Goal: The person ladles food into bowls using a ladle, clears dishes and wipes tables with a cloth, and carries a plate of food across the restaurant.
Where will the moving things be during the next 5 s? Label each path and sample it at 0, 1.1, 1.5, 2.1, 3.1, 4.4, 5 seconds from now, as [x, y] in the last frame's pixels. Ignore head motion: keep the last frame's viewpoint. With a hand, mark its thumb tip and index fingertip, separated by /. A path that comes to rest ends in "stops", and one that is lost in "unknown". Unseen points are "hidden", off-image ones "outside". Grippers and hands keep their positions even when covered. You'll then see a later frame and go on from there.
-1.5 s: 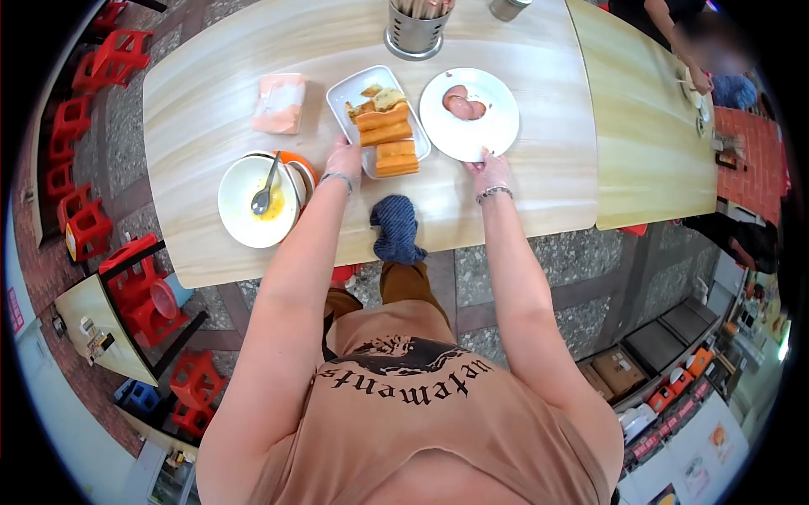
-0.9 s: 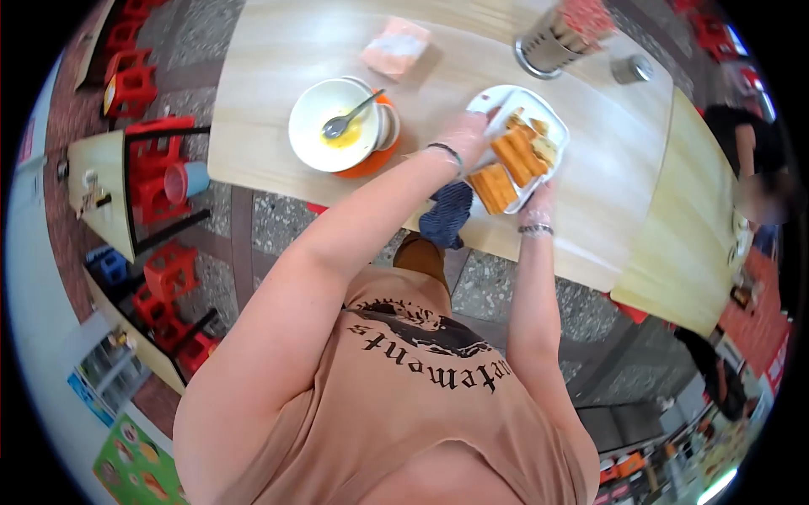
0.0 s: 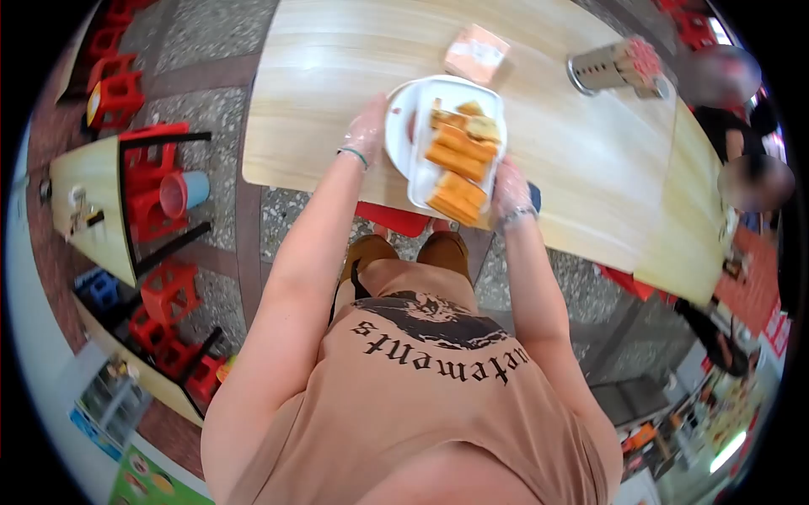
white rectangular tray of fried dough: [456, 146] [431, 136] [431, 136] [435, 152] [592, 391] [657, 418] [680, 409]
round white plate: [427, 131] [429, 124] [429, 124] [433, 142] [592, 383] [659, 415] [681, 407]
dark blue cloth: [533, 198] [513, 143] [551, 223] hidden hidden hidden hidden
left hand: [387, 99]/[383, 98] [378, 96]/[394, 99] [363, 82]/[367, 83] [396, 91]/[420, 104] [619, 365]/[612, 363] [675, 409]/[668, 411] [690, 401]/[685, 402]
right hand: [489, 155]/[480, 147] [512, 163]/[505, 147] [554, 236]/[555, 222] [497, 146]/[469, 138] [610, 384]/[598, 368] [653, 426]/[648, 419] [675, 417]/[674, 411]

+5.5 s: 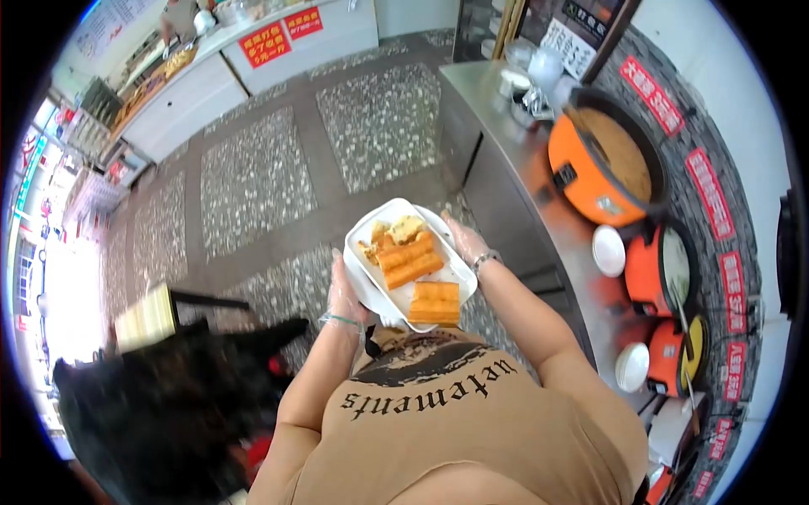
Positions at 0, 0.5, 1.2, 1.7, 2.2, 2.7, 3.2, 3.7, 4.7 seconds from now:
white rectangular tray of fried dough: [412, 265] [380, 55] outside outside outside outside [578, 18] [608, 34] [614, 32]
round white plate: [403, 263] [374, 53] outside outside outside outside [578, 17] [608, 33] [613, 31]
left hand: [335, 251]/[363, 246] [340, 36]/[354, 41] outside outside outside outside [576, 7]/[578, 11] [606, 22]/[608, 26] [610, 21]/[612, 24]
right hand: [446, 212]/[436, 224] [400, 28]/[398, 45] outside outside outside outside/[545, 3] [588, 19]/[584, 22] [617, 36]/[614, 39] [618, 33]/[617, 36]

